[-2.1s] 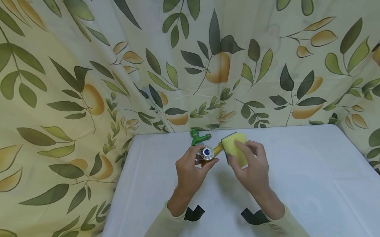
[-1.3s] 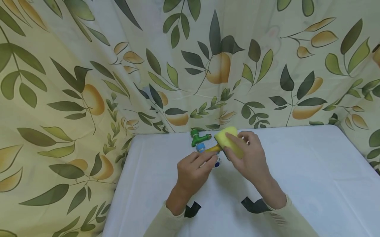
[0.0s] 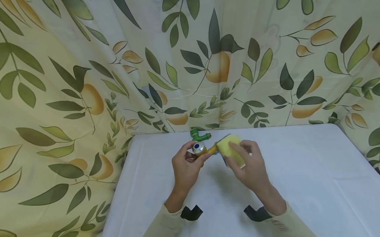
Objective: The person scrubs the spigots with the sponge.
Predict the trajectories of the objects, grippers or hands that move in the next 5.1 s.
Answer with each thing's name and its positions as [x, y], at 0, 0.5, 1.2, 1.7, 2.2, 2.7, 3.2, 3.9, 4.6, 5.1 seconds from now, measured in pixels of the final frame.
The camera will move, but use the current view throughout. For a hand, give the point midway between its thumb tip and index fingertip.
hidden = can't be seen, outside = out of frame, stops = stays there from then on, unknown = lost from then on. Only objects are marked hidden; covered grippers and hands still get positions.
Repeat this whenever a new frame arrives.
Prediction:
yellow sponge: [230, 149] [237, 150] [246, 151] [246, 152] [246, 153] [243, 155] [241, 156] [235, 151] [223, 156] [222, 156]
blue spigot: [204, 150] [204, 150] [204, 150] [204, 150] [204, 150] [206, 152] [199, 147] [210, 155] stops
left hand: [211, 148] [210, 148] [218, 160] [218, 161] [210, 153] [208, 151] [203, 147] [214, 155] [220, 155] [220, 155]

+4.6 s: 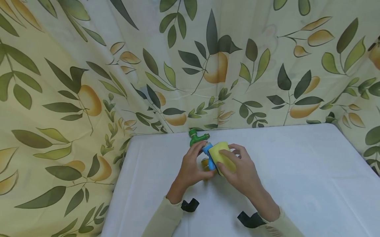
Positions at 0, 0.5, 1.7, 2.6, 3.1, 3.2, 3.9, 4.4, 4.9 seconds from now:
yellow sponge: [221, 157] [221, 156] [227, 151] [219, 156] [223, 164] [226, 152] [235, 153] [223, 159] [228, 158]
blue spigot: [210, 157] [209, 155] [214, 161] [214, 170] [211, 157] [216, 163] [215, 162] [216, 173] [215, 167]
left hand: [218, 155] [218, 155] [220, 159] [220, 159] [221, 161] [222, 161] [220, 160] [223, 162] [223, 164]
right hand: [226, 158] [230, 156] [228, 157] [227, 158] [228, 163] [230, 159] [237, 157] [230, 162] [232, 160]

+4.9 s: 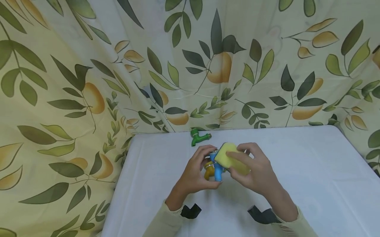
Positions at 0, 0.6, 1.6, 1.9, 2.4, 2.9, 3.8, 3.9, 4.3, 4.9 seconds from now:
yellow sponge: [230, 158] [225, 169] [226, 158] [227, 159] [223, 161] [226, 157] [228, 154] [226, 154] [223, 155] [216, 169]
blue spigot: [217, 167] [215, 156] [212, 166] [211, 164] [207, 163] [212, 167] [214, 165] [213, 167] [212, 166] [214, 148]
left hand: [226, 164] [225, 163] [227, 161] [225, 159] [222, 158] [216, 159] [214, 157] [215, 156] stops
right hand: [235, 160] [232, 168] [231, 163] [230, 162] [230, 161] [232, 158] [231, 157] [229, 158] [229, 155] [222, 168]

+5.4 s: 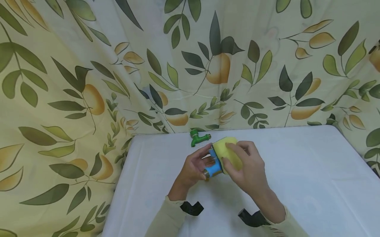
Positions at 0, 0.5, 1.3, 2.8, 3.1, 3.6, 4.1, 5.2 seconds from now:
yellow sponge: [227, 153] [221, 157] [221, 162] [215, 166] [215, 165] [219, 161] [213, 165] [220, 159]
blue spigot: [215, 166] [212, 168] [207, 154] [211, 144] [212, 144] [207, 145] [210, 146] [207, 144]
left hand: [214, 157] [214, 157] [210, 153] [206, 146] stops
right hand: [229, 157] [228, 158] [228, 160] [221, 162] [222, 162] [223, 162] [221, 164] [225, 160]

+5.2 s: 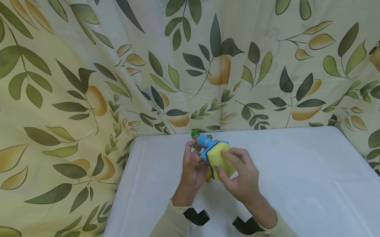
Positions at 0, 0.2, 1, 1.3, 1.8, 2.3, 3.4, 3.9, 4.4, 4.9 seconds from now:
yellow sponge: [220, 159] [215, 166] [221, 157] [228, 152] [237, 156] [236, 155] [232, 153] [236, 151] [237, 148] [231, 154]
blue spigot: [207, 145] [208, 145] [209, 149] [211, 159] [214, 161] [216, 164] [215, 162] [216, 162] [215, 162] [217, 169]
left hand: [206, 146] [205, 144] [213, 147] [216, 154] [225, 163] [228, 167] [225, 162] [221, 162] [226, 165] [224, 157]
right hand: [225, 160] [223, 162] [230, 157] [235, 152] [242, 150] [242, 151] [240, 156] [243, 155] [241, 154] [236, 156]

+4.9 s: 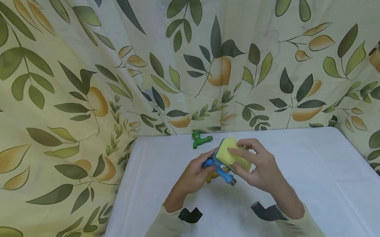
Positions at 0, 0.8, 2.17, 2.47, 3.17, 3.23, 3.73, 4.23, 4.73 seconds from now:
yellow sponge: [232, 155] [222, 161] [232, 156] [230, 154] [231, 146] [227, 149] [226, 148] [227, 148] [236, 144]
blue spigot: [217, 169] [206, 168] [211, 160] [215, 162] [215, 159] [216, 161] [218, 164] [218, 164] [209, 155]
left hand: [224, 157] [223, 159] [222, 159] [221, 159] [228, 166] [228, 166] [232, 172] [232, 171] [215, 154]
right hand: [237, 157] [230, 160] [240, 152] [238, 151] [233, 148] [233, 149] [231, 148] [231, 148] [239, 146]

